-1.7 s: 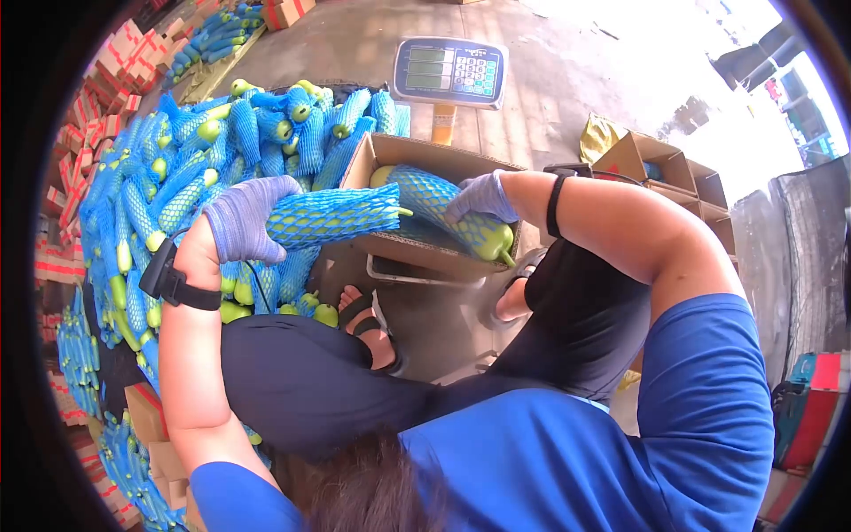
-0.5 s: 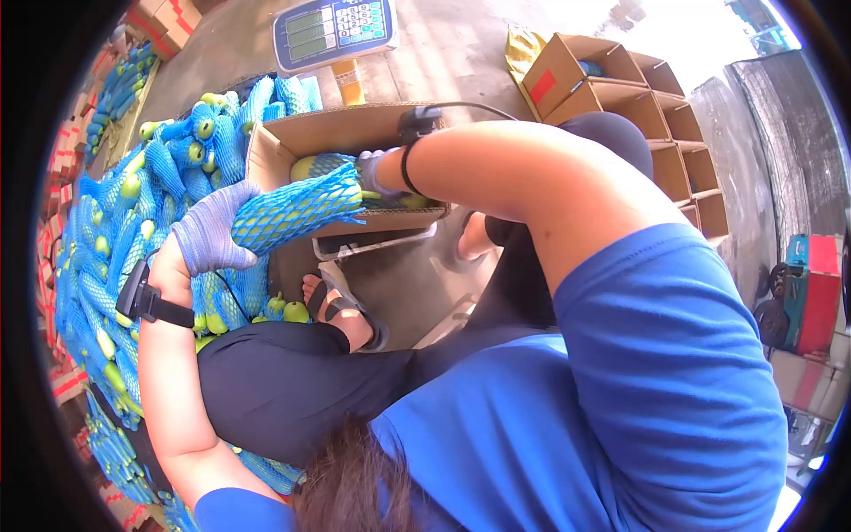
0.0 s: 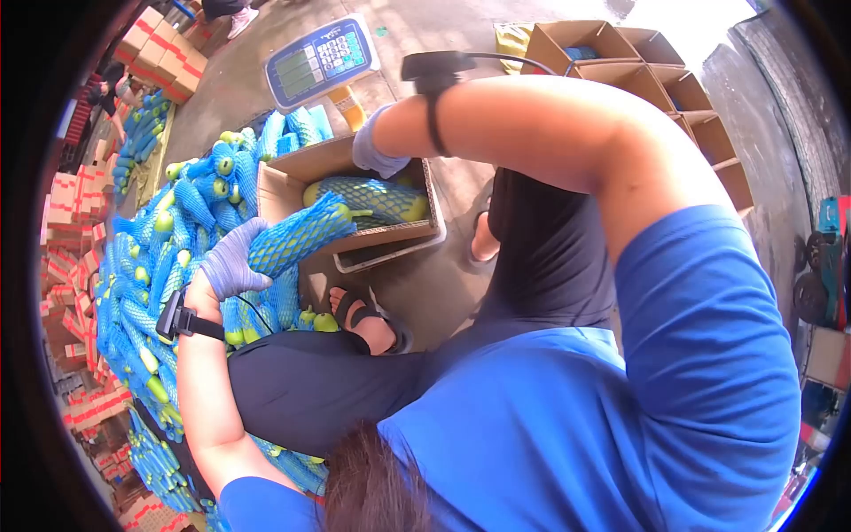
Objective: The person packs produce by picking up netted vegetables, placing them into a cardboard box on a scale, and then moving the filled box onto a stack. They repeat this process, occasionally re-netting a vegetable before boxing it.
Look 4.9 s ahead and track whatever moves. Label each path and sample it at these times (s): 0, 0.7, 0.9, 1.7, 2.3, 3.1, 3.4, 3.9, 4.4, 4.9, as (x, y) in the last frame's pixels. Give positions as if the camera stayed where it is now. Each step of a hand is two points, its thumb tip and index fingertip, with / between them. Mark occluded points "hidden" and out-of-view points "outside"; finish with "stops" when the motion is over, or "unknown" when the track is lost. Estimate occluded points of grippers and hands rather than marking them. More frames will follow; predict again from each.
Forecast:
open cardboard box: (343, 199) (335, 178) (336, 185) (340, 193) (346, 189) (341, 195) (348, 191) stops
large gourd in blue net: (370, 199) (370, 199) (370, 199) (370, 199) (370, 199) (370, 199) (375, 191) (351, 191) stops
gourd in blue net: (300, 235) (258, 214) (250, 207) (349, 196) (342, 218) (342, 218) (372, 207) (379, 219) (377, 225) (343, 219)
left hand: (268, 280)/(270, 234) (223, 258)/(220, 212) (222, 248)/(217, 210) (318, 230)/(323, 191) (290, 193)/(300, 169) (272, 188)/(261, 179) (364, 230)/(362, 202) (370, 230)/(375, 206) (365, 225)/(374, 215) (271, 203)/(250, 211)
right hand: (348, 198)/(335, 181) (420, 152)/(414, 139) (414, 151)/(408, 136) (384, 180)/(374, 168) (410, 162)/(409, 158) (418, 190)/(418, 181) (438, 200)/(430, 192) (434, 204)/(427, 201) (434, 204)/(425, 197) (410, 162)/(462, 171)

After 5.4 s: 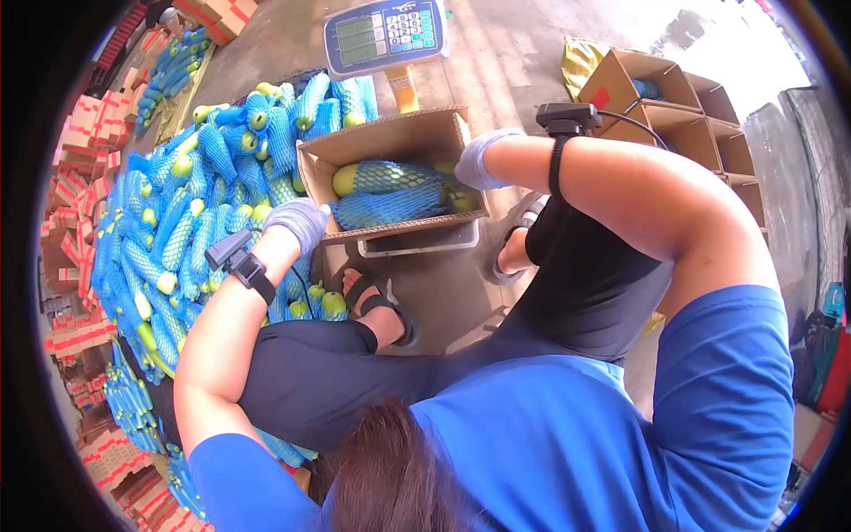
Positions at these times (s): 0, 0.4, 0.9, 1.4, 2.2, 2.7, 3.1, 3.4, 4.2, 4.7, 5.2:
open cardboard box: (392, 176) (391, 178) (390, 180) (393, 180) (404, 169) (401, 176) (383, 181) (231, 338) (432, 172) (410, 143) (401, 151)
large gourd in blue net: (395, 178) (383, 176) (385, 178) (381, 176) (370, 169) (355, 164) (291, 112) (106, 174) (357, 458) (327, 464) (319, 455)
left hand: (328, 207)/(307, 221) (324, 210)/(307, 225) (326, 208)/(311, 225) (325, 215)/(311, 227) (309, 205)/(321, 188) (326, 200)/(320, 193) (309, 197)/(282, 154) (171, 276)/(104, 235) (362, 445)/(364, 448) (327, 443)/(319, 461) (313, 354)/(288, 348)
right hand: (466, 174)/(483, 169) (431, 191)/(429, 183) (404, 190)/(404, 168) (393, 192)/(393, 165) (360, 187)/(367, 169) (359, 184)/(356, 153) (292, 157)/(265, 77) (57, 200)/(69, 158) (386, 151)/(385, 139) (436, 158)/(429, 151) (418, 214)/(408, 195)

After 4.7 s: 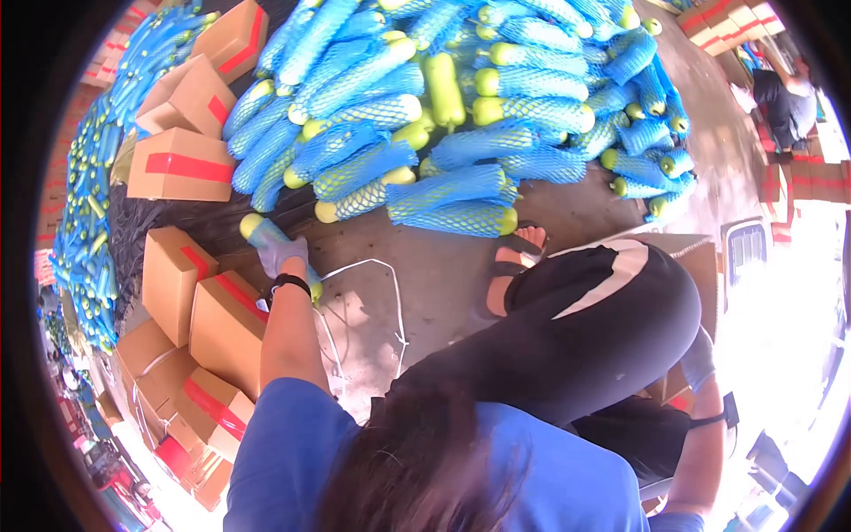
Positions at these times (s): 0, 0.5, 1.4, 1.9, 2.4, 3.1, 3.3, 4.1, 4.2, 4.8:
open cardboard box: (685, 313) (676, 301) (673, 303) (676, 305) (690, 304) (692, 310) (680, 314) (667, 308) stops
large gourd in blue net: (279, 255) (297, 249) hidden hidden hidden hidden hidden hidden hidden hidden
gourd in blue net: (605, 135) (605, 135) (605, 135) (605, 135) (605, 135) (605, 137) (598, 142) (749, 277) (733, 295) (663, 294)
left hand: (301, 236)/(267, 231) (438, 205)/(438, 167) (505, 132)/(493, 99) (554, 186)/(568, 154) (607, 163)/(599, 137) (603, 157)/(614, 113) (612, 153)/(607, 115) (773, 293)/(750, 285) (761, 305)/(742, 310) (698, 219)/(686, 209)
right hand: (675, 336)/(678, 327) (629, 321)/(636, 303) (707, 379)/(716, 348) (711, 378)/(723, 351) (728, 375)/(736, 347) (740, 361)/(747, 333) (735, 361)/(741, 335) (749, 317)/(773, 290) (743, 313)/(766, 288) (665, 319)/(675, 306)

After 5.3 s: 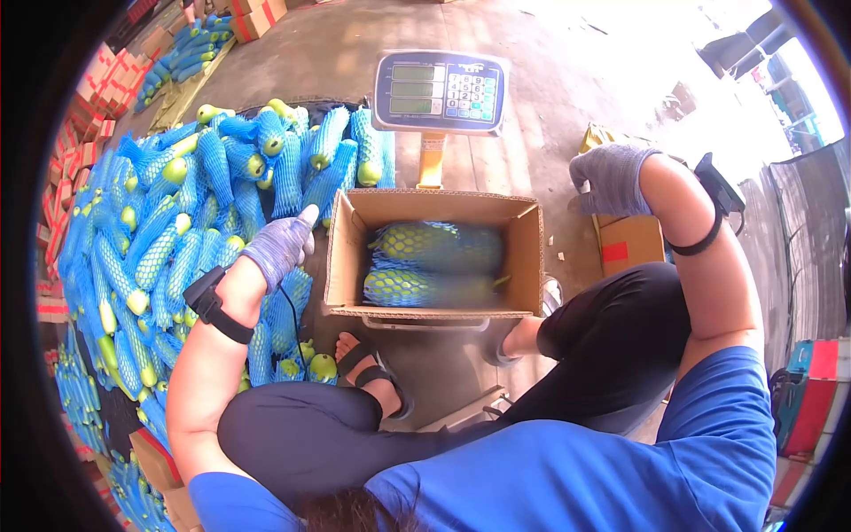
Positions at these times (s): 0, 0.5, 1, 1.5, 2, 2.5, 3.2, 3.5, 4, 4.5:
open cardboard box: (433, 255) (432, 255) (427, 223) (658, 166) (741, 181) stops
left hand: (315, 207)/(308, 246) (338, 242)/(314, 272) (324, 231)/(313, 231) (627, 113)/(592, 107) (741, 124)/(727, 112) (704, 142)/(705, 137) (701, 105)/(681, 98) outside unknown
right hand: (577, 210)/(591, 191) (531, 265)/(570, 264) (510, 206)/(505, 220) (738, 228)/(732, 226) (776, 236)/(771, 239) (765, 227)/(760, 233) (763, 194)/(768, 201) (773, 197)/(785, 201) (695, 118)/(698, 100) (418, 117)/(392, 74)

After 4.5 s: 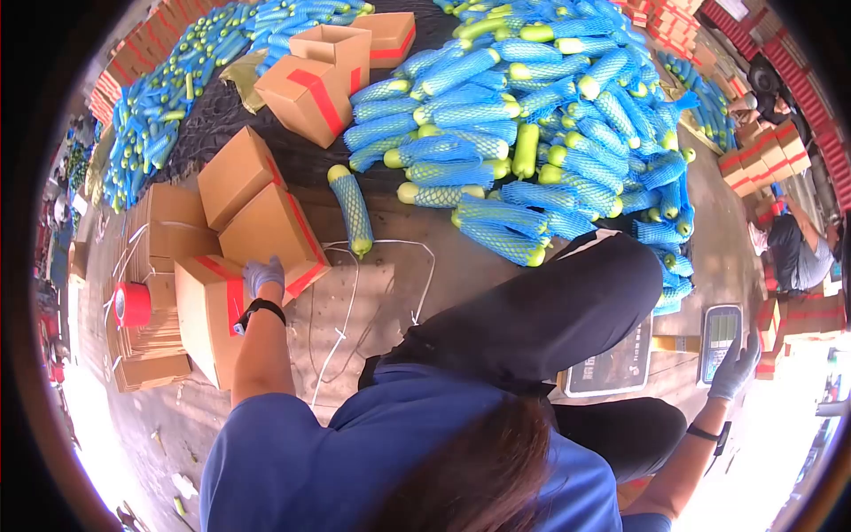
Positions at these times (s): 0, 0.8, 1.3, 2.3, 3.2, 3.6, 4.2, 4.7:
cardboard box with red tape: (219, 317) (201, 312) (296, 314) (620, 136) (636, 369) (648, 355) (652, 352) (652, 348)
left hand: (276, 256)/(257, 255) (261, 257)/(242, 242) (237, 282)/(256, 279) (545, 187)/(560, 187) (594, 211)/(601, 186) (603, 186)/(603, 168) (570, 175)/(563, 154) (592, 168)/(583, 142)
right hand: (739, 341)/(754, 327) (704, 312)/(717, 304) (689, 312)/(695, 303) (779, 313)/(790, 286) (670, 409)/(670, 399) (677, 404)/(668, 409) (691, 402)/(683, 402) (695, 400)/(697, 395)

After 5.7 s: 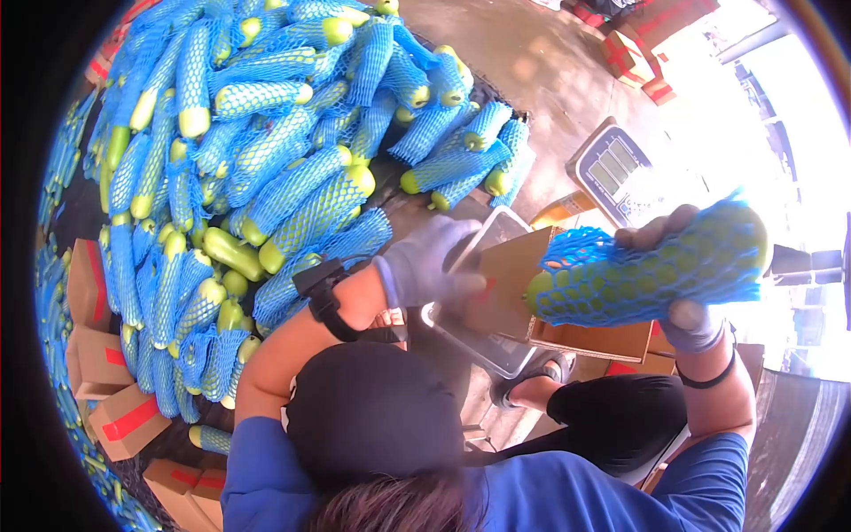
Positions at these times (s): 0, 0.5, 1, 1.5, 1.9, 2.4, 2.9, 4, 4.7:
cardboard box with red tape: (558, 293) (558, 293) (558, 293) (558, 293) (558, 293) (558, 293) (557, 267) (540, 295) (540, 295)
gourd in blue net: (652, 273) (584, 302) (566, 299) (548, 296) (532, 293) (532, 293) (532, 293) hidden hidden
gourd in blue net: (355, 239) (355, 239) (355, 239) (363, 236) (327, 236) (561, 258) (515, 256) (529, 278) hidden
gourd in blue net: (286, 290) (286, 290) (286, 290) (286, 290) hidden hidden hidden (306, 273) (523, 245)
left hand: (478, 297)/(483, 238) (396, 313)/(392, 309) (362, 274)/(354, 248) (368, 256)/(351, 223) (309, 248)/(296, 209) (524, 289)/(511, 206) (490, 274)/(489, 231) (320, 274)/(314, 244) (477, 292)/(476, 182)
right hand: (682, 314)/(672, 205) (577, 328)/(566, 299) (481, 314)/(474, 297) (491, 295)/(489, 283) (550, 275)/(542, 251) (581, 324)/(581, 256) (537, 282)/(524, 251) (576, 309)/(565, 298) (558, 321)/(556, 244)

